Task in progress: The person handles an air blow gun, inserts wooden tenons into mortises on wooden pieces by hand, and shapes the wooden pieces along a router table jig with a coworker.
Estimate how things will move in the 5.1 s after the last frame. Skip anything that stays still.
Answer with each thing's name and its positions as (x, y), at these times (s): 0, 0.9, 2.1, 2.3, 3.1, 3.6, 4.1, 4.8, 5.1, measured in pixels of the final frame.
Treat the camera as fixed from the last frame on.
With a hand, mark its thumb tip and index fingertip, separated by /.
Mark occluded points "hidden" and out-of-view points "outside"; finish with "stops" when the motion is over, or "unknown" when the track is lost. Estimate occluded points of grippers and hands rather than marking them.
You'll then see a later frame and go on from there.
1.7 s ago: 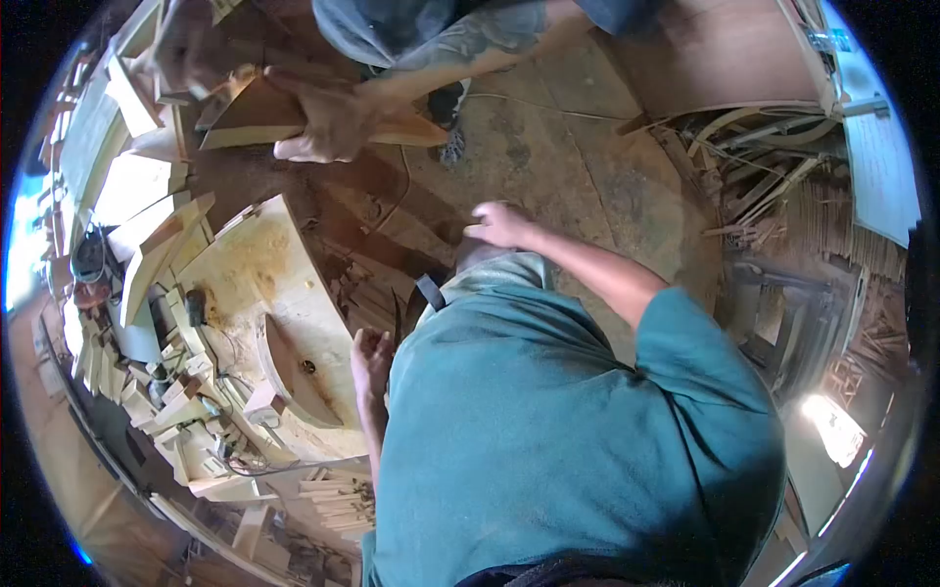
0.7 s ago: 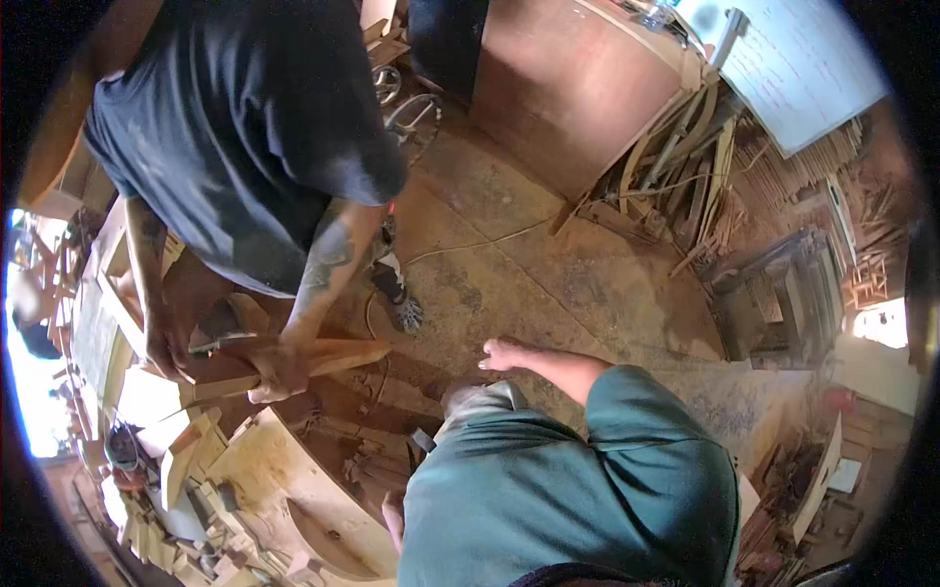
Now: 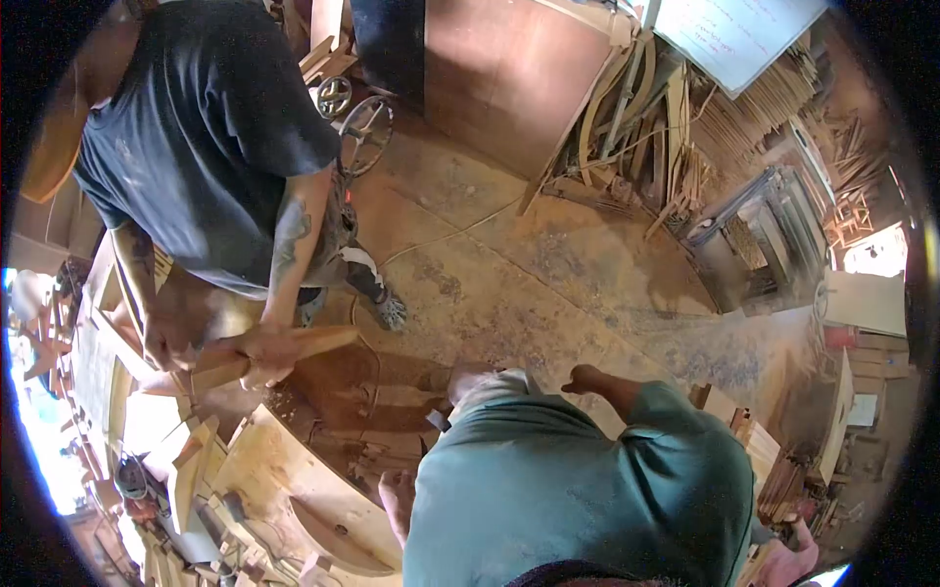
grey air blow gun: hidden hidden (608, 5) outside (603, 3) (596, 17) (584, 42) (557, 62) (557, 68)
left hand: (406, 470)/(405, 472) (464, 368)/(459, 371) (608, 17)/(606, 17) (614, 8)/(609, 9) (600, 10)/(592, 12) (593, 31)/(595, 32) (589, 66)/(580, 62) (560, 84)/(559, 86) (558, 85)/(557, 91)
right hand: (561, 392)/(575, 383) (585, 306)/(591, 304) (628, 256)/(629, 270) (625, 250)/(627, 264) (633, 244)/(633, 255) (637, 102)/(633, 103) (605, 48)/(594, 46) (570, 78)/(560, 75) (578, 94)/(569, 89)

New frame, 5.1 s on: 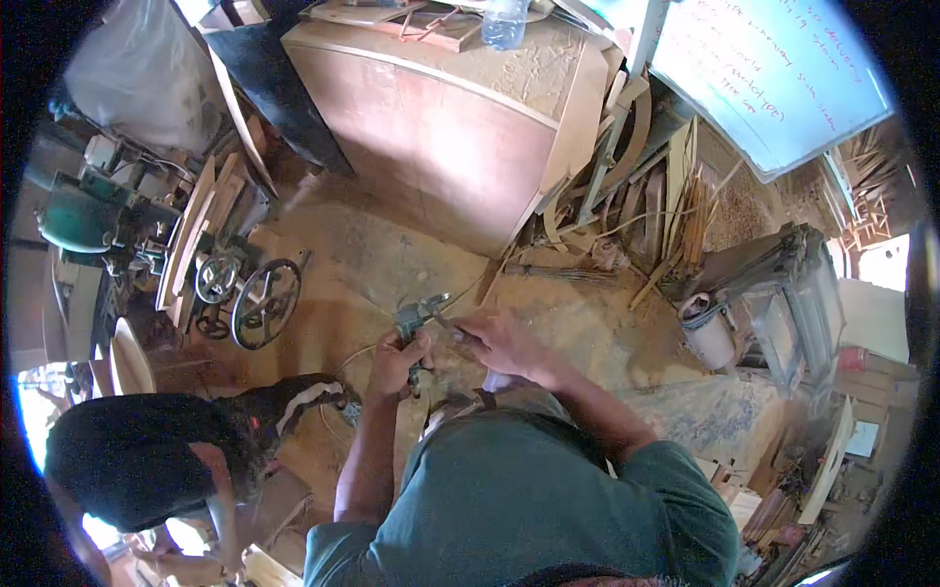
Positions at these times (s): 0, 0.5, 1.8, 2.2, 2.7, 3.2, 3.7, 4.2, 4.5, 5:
grey air blow gun: (413, 320) (451, 254) (322, 359) (300, 410) (312, 352) (505, 75) (530, 76) hidden hidden hidden
left hand: (426, 333)/(426, 338) (468, 264)/(464, 267) (331, 341)/(321, 326) (310, 397)/(309, 387) (354, 376)/(346, 352) (384, 377)/(385, 371) (425, 466)/(429, 467) (471, 498)/(474, 501) (500, 514)/(510, 513) (516, 519)/(522, 521)
right hand: (460, 340)/(451, 321) (488, 285)/(478, 277) (398, 360)/(402, 357) (379, 410)/(378, 399) (375, 380)/(379, 381) (468, 115)/(464, 126) (487, 91)/(474, 100) (371, 303)/(376, 309) (329, 396)/(336, 398) (324, 489)/(320, 482)

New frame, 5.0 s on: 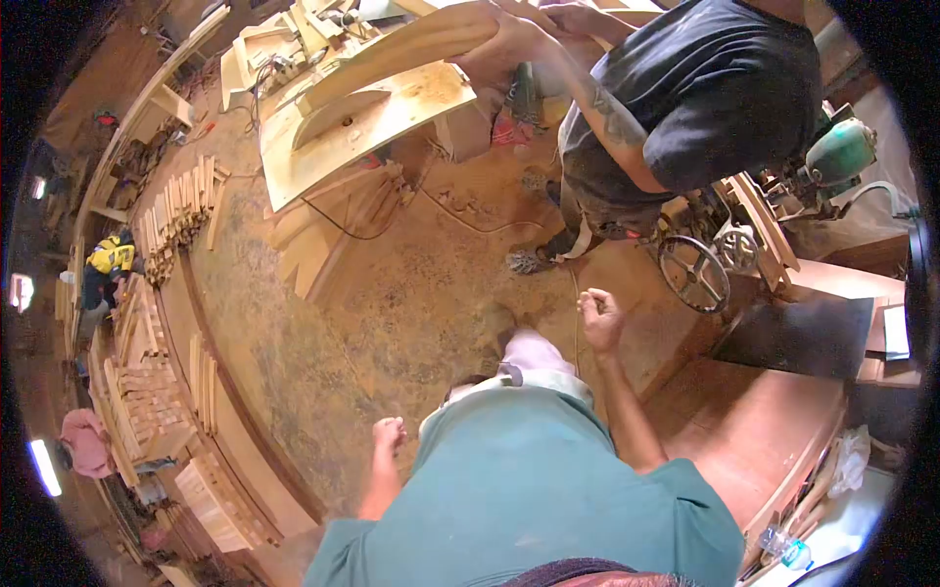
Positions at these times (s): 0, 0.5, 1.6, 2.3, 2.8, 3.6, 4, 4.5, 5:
curved wooden piece with mortise: (408, 51) (408, 51) (468, 40) (509, 54) (450, 94) (448, 138) (451, 132) (466, 127) (457, 134)
small flat wooden tenon: hidden hidden (547, 21) (531, 27) (425, 26) (435, 56) (436, 87) (435, 76) hidden
left hand: (401, 418)/(399, 426) (405, 398)/(393, 405) (392, 46)/(405, 41) (527, 11)/(525, 9) (413, 18)/(410, 23) (431, 49)/(425, 52) (429, 76)/(429, 79) (428, 62)/(428, 62) (437, 78)/(432, 83)
right hand: (584, 295)/(587, 290) (530, 232)/(535, 229) (446, 52)/(464, 50) (458, 61)/(456, 54) (469, 80)/(452, 88) (461, 119)/(443, 142) (465, 111)/(453, 140) (481, 108)/(458, 131) (468, 110)/(444, 134)

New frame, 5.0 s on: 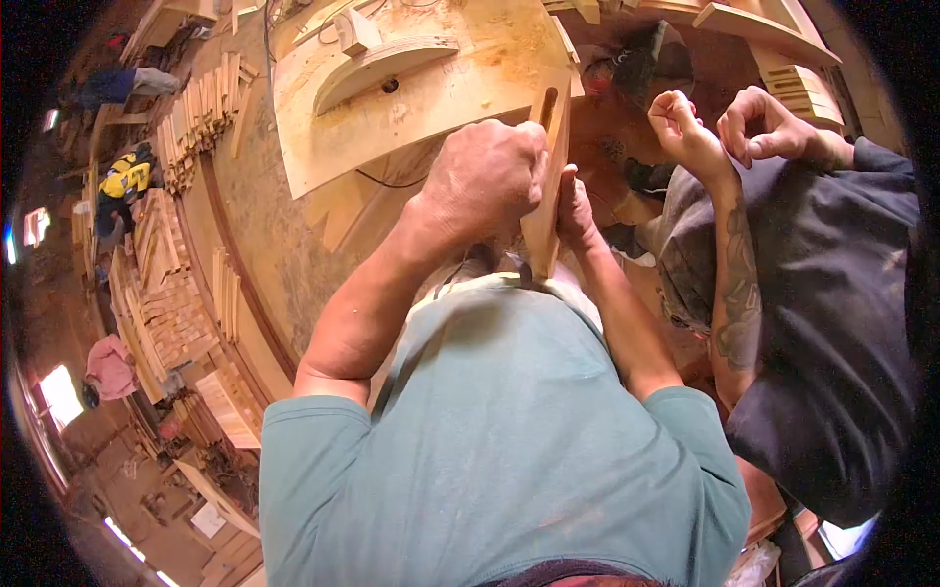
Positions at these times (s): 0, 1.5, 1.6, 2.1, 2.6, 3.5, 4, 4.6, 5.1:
curved wooden piece with mortise: (546, 179) (525, 132) (520, 132) (518, 139) (521, 143) (514, 158) (515, 173) (518, 171) (510, 174)
small flat wooden tenon: hidden (487, 183) (483, 183) (458, 91) (486, 59) (511, 82) (513, 96) (504, 92) (498, 86)
left hand: (543, 150)/(532, 149) (515, 238)/(498, 194) (509, 234)/(494, 194) (433, 110)/(431, 83) (471, 73)/(465, 55) (495, 121)/(499, 80) (498, 139)/(482, 105) (503, 140)/(469, 102) (487, 107)/(470, 90)
right hand: (573, 163)/(528, 176) (550, 128)/(502, 150) (544, 132)/(497, 155) (542, 126)/(493, 156) (553, 129)/(501, 157) (544, 150)/(492, 166) (545, 157)/(486, 158) (538, 151)/(485, 153) (528, 155)/(476, 157)

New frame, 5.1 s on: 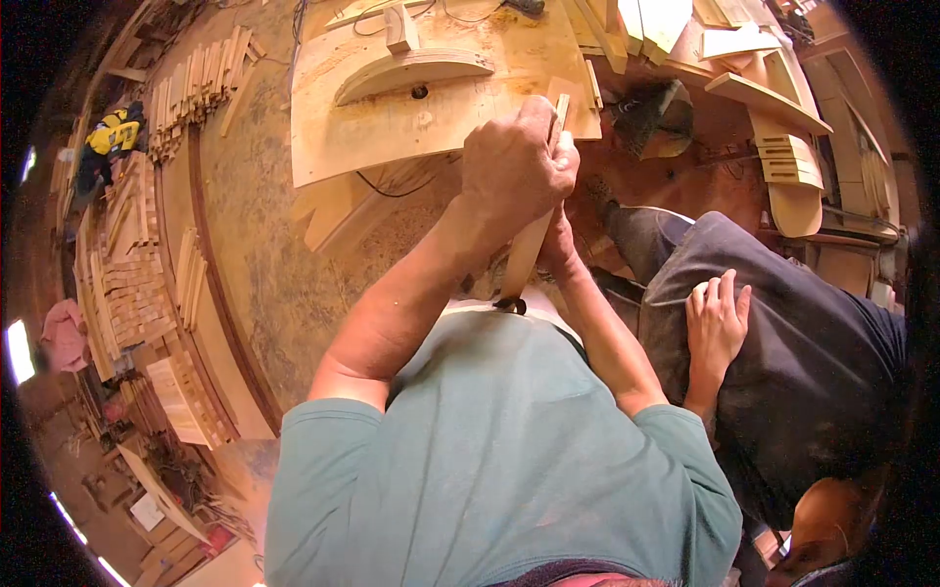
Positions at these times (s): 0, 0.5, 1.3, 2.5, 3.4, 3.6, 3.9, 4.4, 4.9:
curved wooden piece with mortise: (540, 203) (529, 202) (555, 158) (532, 172) (523, 169) (525, 174) (534, 185) (528, 190) (518, 202)
small flat wooden tenon: (560, 120) (552, 111) (583, 104) (536, 73) (515, 83) (524, 89) (536, 101) (532, 107) (537, 129)
left hand: (560, 139)/(546, 119) (554, 128)/(542, 119) (526, 166)/(521, 159) (531, 99)/(524, 100) (543, 120)/(499, 69) (544, 133)/(500, 75) (554, 161)/(522, 85) (513, 115)/(508, 108) (530, 144)/(530, 140)
right hand: (564, 189)/(507, 180) (553, 187)/(505, 190) (577, 163)/(526, 166) (555, 155)/(508, 146) (547, 157)/(496, 143) (535, 160)/(502, 151) (548, 177)/(508, 163) (547, 189)/(498, 184) (551, 196)/(502, 191)

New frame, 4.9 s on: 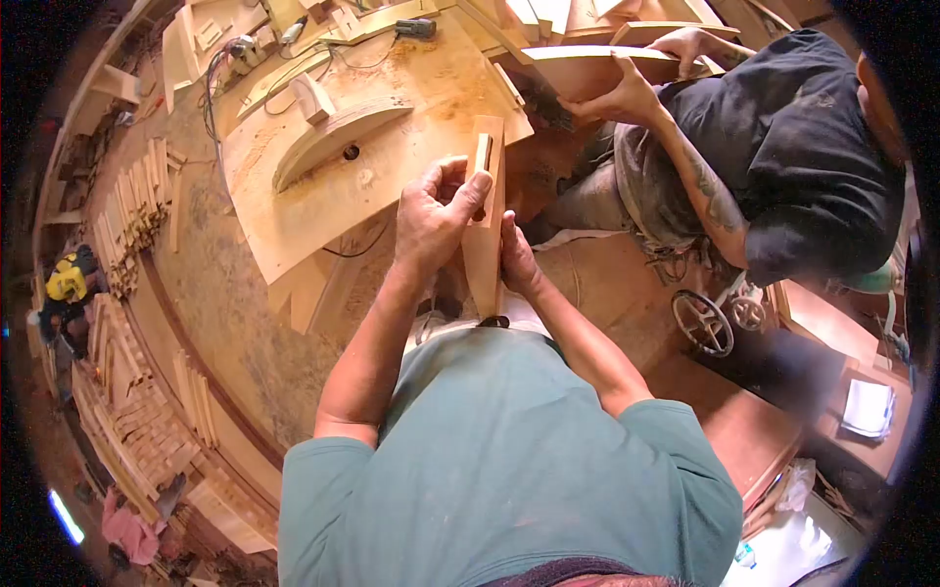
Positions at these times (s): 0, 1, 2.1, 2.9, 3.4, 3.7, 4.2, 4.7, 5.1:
curved wooden piece with mortise: (485, 227) (506, 225) (513, 220) (508, 214) (515, 214) stops
small flat wooden tenon: (482, 158) (507, 170) (519, 165) (509, 160) (519, 162) (520, 159) (526, 152) (514, 159) (521, 158)
left hand: (482, 177)/(478, 170) (399, 73)/(346, 112) (470, 98)/(475, 86) (443, 112)/(446, 107) (394, 106)/(397, 104) (388, 107)/(392, 104) (465, 97)/(406, 120) (440, 105)/(444, 61) (500, 60)/(445, 69)
right hand: (513, 211)/(465, 221) (535, 215)/(492, 226) (542, 213)/(499, 220) (538, 209)/(495, 213) (544, 209)/(500, 221) (548, 204)/(503, 215) (547, 203)/(500, 226) (543, 205)/(497, 218) (548, 202)/(499, 217)

